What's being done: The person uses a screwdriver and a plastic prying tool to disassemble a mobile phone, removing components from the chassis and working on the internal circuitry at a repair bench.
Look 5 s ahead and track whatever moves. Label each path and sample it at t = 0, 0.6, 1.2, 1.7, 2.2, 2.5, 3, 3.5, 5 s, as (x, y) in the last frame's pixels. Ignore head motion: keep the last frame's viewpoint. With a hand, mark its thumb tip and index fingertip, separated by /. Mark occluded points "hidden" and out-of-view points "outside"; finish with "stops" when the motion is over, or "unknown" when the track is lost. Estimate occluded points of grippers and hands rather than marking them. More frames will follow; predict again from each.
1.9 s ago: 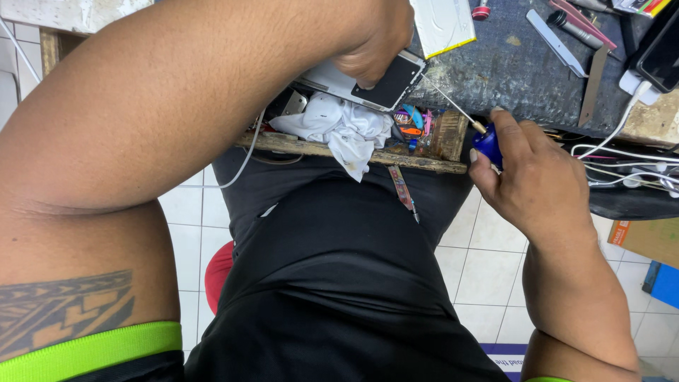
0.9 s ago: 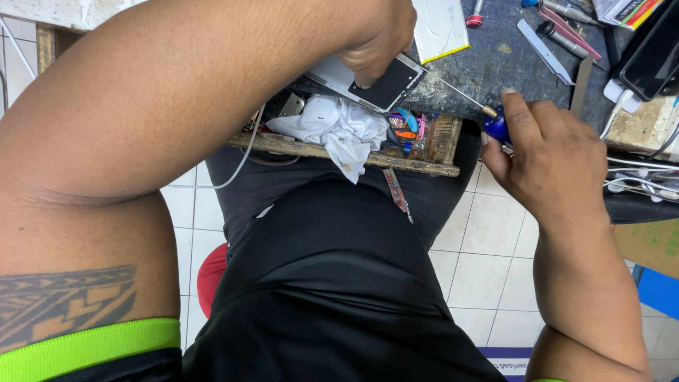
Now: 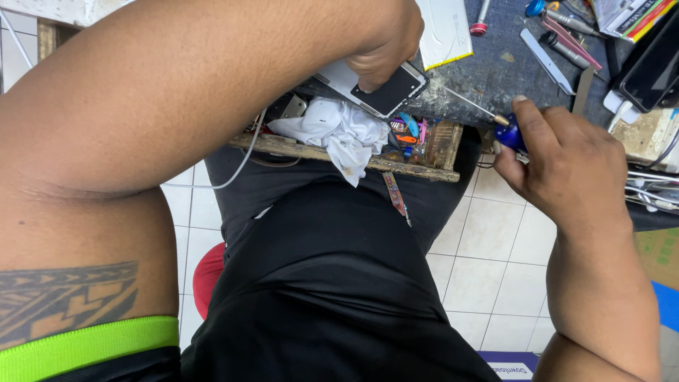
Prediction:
phone chassis with black panel: (376, 91) (373, 89) (375, 89) (381, 87) (375, 92) (377, 95) (379, 93) (375, 94) (331, 42)
blue-handled electric screwdriver: (508, 129) (506, 125) (503, 123) (507, 120) (497, 139) (488, 147) (483, 151) (470, 156) hidden
left hand: (354, 71)/(359, 54) (359, 69)/(366, 50) (368, 66)/(372, 50) (368, 68)/(373, 51) (371, 66)/(375, 48) (371, 68)/(376, 50) (370, 70)/(376, 52) (373, 71)/(380, 52) (336, 50)/(328, 25)
right hand: (502, 145)/(519, 100) (498, 144)/(516, 96) (499, 141)/(516, 93) (506, 136)/(523, 86) (492, 155)/(506, 109) (478, 165)/(495, 118) (472, 168)/(491, 124) (458, 171)/(476, 126) outside

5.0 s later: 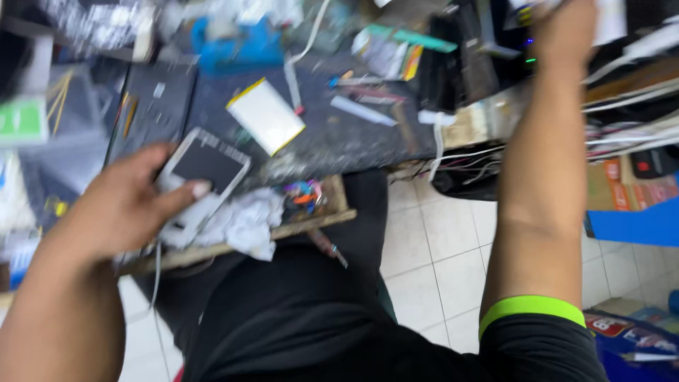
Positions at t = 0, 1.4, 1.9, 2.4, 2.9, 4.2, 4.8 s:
phone chassis with black panel: (197, 185) (242, 204) (243, 205) (242, 200) stops
silver metal tweezers: (363, 111) (313, 130) (306, 131) (317, 148) (323, 152) (323, 155) (315, 155)
left hand: (202, 191)/(192, 171) (208, 192)/(215, 180) (209, 189)/(213, 180) (211, 185)/(214, 181) (235, 189)/(228, 176) (231, 188)/(224, 177) (230, 194)/(224, 179)
right hand: (538, 9)/(554, 11) (306, 138)/(298, 131) (295, 140)/(292, 137) (302, 157)/(307, 149) (303, 156)/(309, 155) (308, 162)/(314, 157) (297, 164)/(303, 153)

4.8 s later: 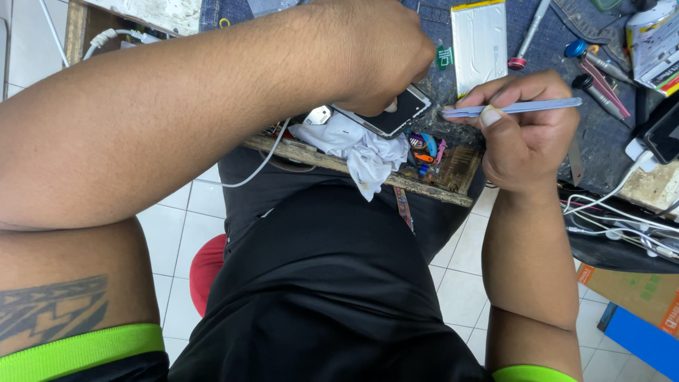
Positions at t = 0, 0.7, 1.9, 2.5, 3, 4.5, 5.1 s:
silver metal tweezers: (511, 108) (510, 100) (506, 118) (499, 126) (491, 131) (468, 152) (468, 141)
left hand: (377, 101)/(379, 80) (376, 92)/(378, 79) (378, 98)/(380, 83) (380, 107)/(384, 85) (381, 112)/(382, 89) (398, 88)/(410, 71) (378, 163)/(404, 75)
right hand: (490, 109)/(505, 99) (491, 102)/(501, 97) (488, 106)/(498, 110) (480, 116)/(496, 118) (471, 109)/(476, 111) (422, 129)/(437, 112) (429, 115)/(439, 105)

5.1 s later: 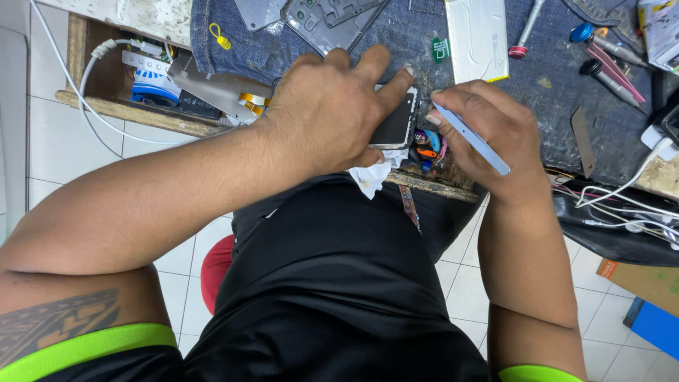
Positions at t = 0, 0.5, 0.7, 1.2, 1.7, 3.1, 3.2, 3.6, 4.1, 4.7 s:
silver metal tweezers: (470, 138) (494, 102) (489, 98) (487, 113) (489, 90) (494, 90) (493, 90) (487, 79) (483, 82) (466, 48)
right hand: (430, 112)/(440, 102) (437, 102)/(445, 92) (433, 105)/(438, 96) (432, 107)/(445, 101) (436, 96)/(443, 90) (436, 91)/(447, 91) (439, 92)/(444, 91) (437, 94)/(442, 87) (436, 95)/(443, 87) (439, 94)/(432, 78)

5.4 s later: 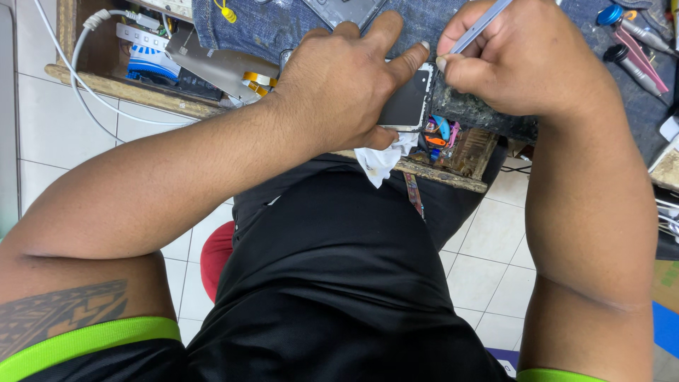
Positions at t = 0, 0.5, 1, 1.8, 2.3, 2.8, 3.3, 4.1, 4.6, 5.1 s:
silver metal tweezers: (478, 27) (488, 25) (480, 30) (492, 43) (505, 57) (509, 74) (507, 81) (512, 84) (503, 84) (511, 81)
right hand: (456, 66)/(453, 58) (450, 70)/(450, 59) (449, 80)/(442, 65) (445, 89)/(443, 81) (451, 95)/(451, 81) (447, 88)/(456, 84) (445, 99)/(449, 88) (450, 94)/(455, 87) (444, 100)/(448, 91) (448, 88)/(451, 79)

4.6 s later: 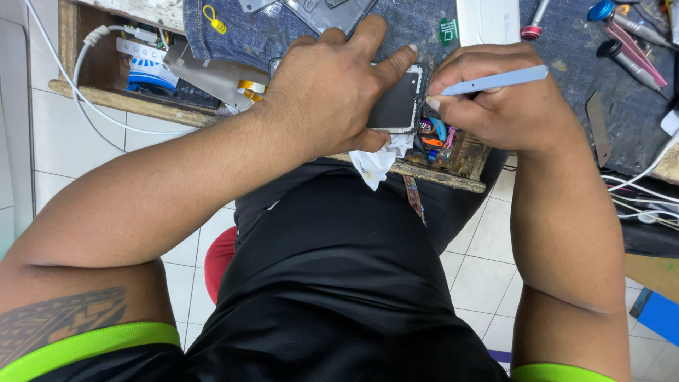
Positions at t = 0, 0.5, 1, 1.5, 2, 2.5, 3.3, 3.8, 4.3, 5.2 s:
silver metal tweezers: (490, 82) (497, 78) (496, 84) (497, 75) (482, 137) (469, 148) (451, 157) (441, 156) stops
right hand: (434, 99)/(436, 90) (437, 88)/(439, 78) (437, 98)/(440, 91) (435, 87)/(446, 78) (451, 127)/(463, 122) (436, 127)/(453, 127) (427, 130)/(444, 134) stops

